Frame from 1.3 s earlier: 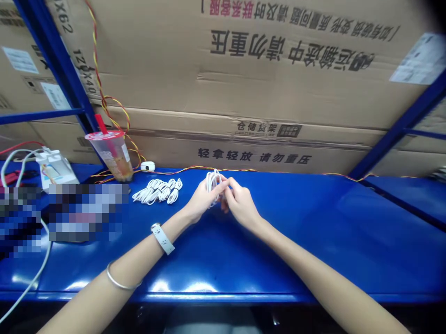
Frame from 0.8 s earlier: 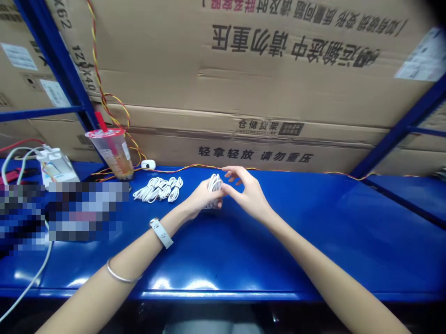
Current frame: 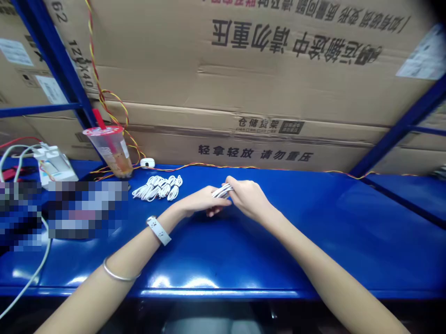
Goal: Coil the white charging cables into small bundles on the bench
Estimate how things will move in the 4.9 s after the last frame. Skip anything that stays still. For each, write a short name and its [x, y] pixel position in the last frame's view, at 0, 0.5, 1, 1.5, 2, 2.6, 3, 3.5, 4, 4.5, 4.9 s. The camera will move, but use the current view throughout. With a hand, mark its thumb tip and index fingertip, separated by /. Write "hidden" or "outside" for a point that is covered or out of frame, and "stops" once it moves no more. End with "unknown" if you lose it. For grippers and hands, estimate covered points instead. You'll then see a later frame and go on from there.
white charging cable: [222, 191] [223, 190] [225, 196] [230, 190] [233, 190] [207, 172] [204, 170] [204, 170] [213, 175] [224, 184] [224, 183]
black twist tie: hidden hidden hidden hidden hidden hidden [225, 239] [216, 239] [226, 189] [225, 187] [224, 185]
left hand: [233, 205]/[226, 206] [235, 198]/[226, 204] [234, 204]/[230, 200] [234, 194]/[227, 204] [231, 198]/[226, 197] [211, 180]/[209, 184] [209, 179]/[206, 182] [209, 179]/[206, 182] [219, 183]/[214, 188] [232, 191]/[225, 200] [231, 192]/[228, 193]
right hand: [230, 189]/[227, 189] [233, 184]/[232, 188] [223, 183]/[227, 191] [232, 172]/[236, 185] [233, 172]/[235, 180] [241, 252]/[235, 242] [239, 240]/[239, 242] [231, 234]/[232, 237] [225, 186]/[227, 189] [227, 187]/[228, 188] [226, 185]/[230, 183]

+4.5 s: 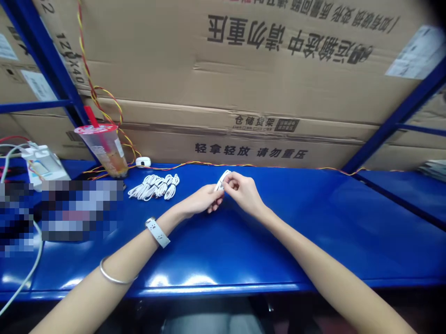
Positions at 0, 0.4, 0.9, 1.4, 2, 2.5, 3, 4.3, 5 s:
white charging cable: [222, 182] [221, 181] [223, 176] [222, 173] [230, 183] [231, 184] [228, 183] [233, 201] [226, 171]
black twist tie: [223, 185] [221, 183] [220, 181] [220, 177] [223, 182] [227, 186] [225, 184] [230, 199] [225, 175]
left hand: [230, 189]/[223, 198] [229, 190]/[226, 191] [225, 178]/[224, 190] [224, 176]/[222, 187] [231, 188]/[224, 198] [232, 190]/[226, 201] [231, 187]/[219, 198] [233, 207]/[221, 213] [227, 176]/[221, 187]
right hand: [225, 185]/[225, 186] [223, 183]/[228, 181] [222, 179]/[231, 171] [223, 181]/[225, 171] [230, 193]/[224, 180] [230, 190]/[228, 186] [226, 189]/[222, 180] [227, 192]/[231, 194] [225, 178]/[225, 182]

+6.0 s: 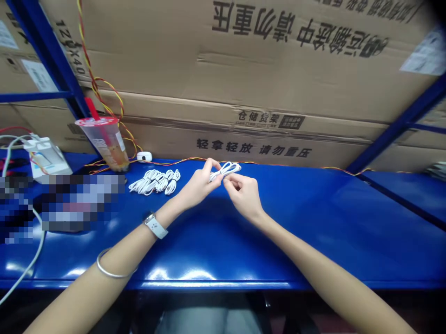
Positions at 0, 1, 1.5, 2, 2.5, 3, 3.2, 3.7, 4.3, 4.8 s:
white charging cable: [224, 171] [225, 174] [224, 180] [228, 185] [231, 190] [224, 181] [223, 182] [221, 179] [228, 180] [225, 177]
black twist tie: [222, 173] [223, 178] [224, 180] [227, 185] [227, 183] [226, 181] [226, 181] [223, 177] hidden hidden
left hand: [223, 177]/[220, 172] [219, 181]/[215, 178] [226, 185]/[219, 184] [223, 188]/[221, 186] [220, 187]/[226, 189] [224, 184]/[220, 183] [224, 185]/[219, 184] [224, 184]/[223, 174] [222, 182]/[217, 180] [220, 181]/[218, 180]
right hand: [226, 180]/[230, 192] [223, 177]/[227, 188] [224, 176]/[227, 177] [226, 180]/[231, 180] [226, 187]/[229, 185] [228, 176]/[226, 179] [226, 178]/[227, 180] [225, 175]/[225, 179] [227, 173]/[227, 181] [227, 174]/[225, 176]

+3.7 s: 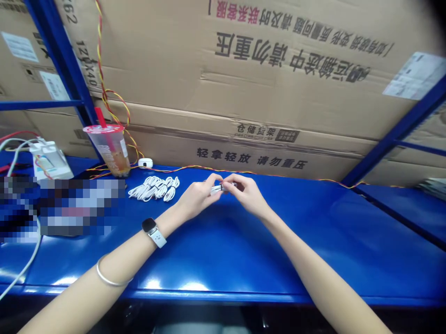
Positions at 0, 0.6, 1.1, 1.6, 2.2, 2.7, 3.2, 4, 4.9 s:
white charging cable: [219, 187] [226, 189] [223, 186] [215, 177] [187, 183] [184, 184] hidden hidden hidden
pile of coiled white cables: [155, 188] [155, 188] [155, 188] [155, 188] [155, 188] [155, 188] [168, 188] [164, 181] [164, 182]
left hand: [222, 193]/[221, 183] [220, 191]/[216, 189] [218, 190]/[216, 188] [210, 183]/[208, 187] [186, 187]/[183, 191] [190, 186]/[183, 177] [159, 181]/[158, 181] [157, 193]/[164, 181] [232, 232]/[245, 202]
right hand: [224, 184]/[223, 188] [226, 182]/[225, 190] [225, 183]/[223, 185] [230, 176]/[230, 172] [229, 188]/[230, 183] [226, 190]/[226, 185] [162, 213]/[173, 181] [162, 195]/[169, 176] [245, 176]/[239, 169]

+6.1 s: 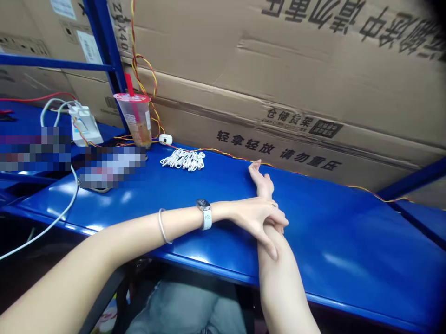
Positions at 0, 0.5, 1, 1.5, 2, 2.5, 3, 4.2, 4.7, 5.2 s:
white charging cable: hidden hidden [209, 163] [241, 179] [243, 183] [242, 185] [238, 186] [242, 189] [235, 182] [218, 174]
black twist tie: hidden hidden hidden hidden [244, 182] [243, 183] [239, 185] [244, 188] [240, 194] [249, 189]
right hand: [263, 175]/[263, 162] [263, 166]/[258, 161] [243, 178]/[241, 175] [248, 181]/[245, 179] [248, 183]/[251, 179] [243, 184]/[245, 187] [239, 187]/[238, 189] [245, 191]/[245, 195] [245, 197]/[242, 199] [252, 189]/[250, 192]

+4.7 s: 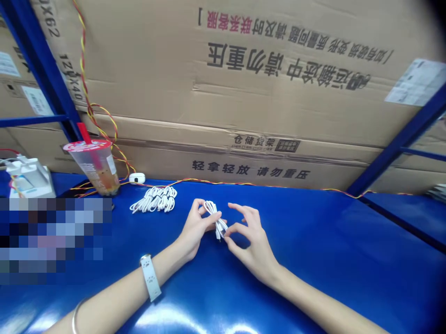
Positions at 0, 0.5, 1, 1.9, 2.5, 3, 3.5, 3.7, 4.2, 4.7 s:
white charging cable: [216, 219] [196, 211] [205, 218] [202, 218] [202, 220] [205, 221] [204, 219] [206, 217] [212, 226] [210, 227]
black twist tie: [223, 233] [231, 223] [229, 214] [230, 216] [232, 228] [229, 234] [227, 235] [227, 236] stops
left hand: [222, 212]/[208, 207] [204, 199]/[201, 195] [228, 220]/[228, 213] [223, 210]/[217, 216] [215, 231]/[200, 230] [220, 234]/[209, 235] [223, 225]/[213, 232] [222, 222]/[211, 230] [219, 229]/[209, 235] [220, 232]/[210, 239]
right hand: [229, 235]/[226, 238] [234, 222]/[233, 226] [239, 214]/[239, 217] [243, 213]/[244, 216] [236, 226]/[238, 229] [233, 231]/[232, 223] [230, 230]/[230, 239] [231, 231]/[232, 238] [229, 237]/[233, 244] [228, 236]/[233, 239]

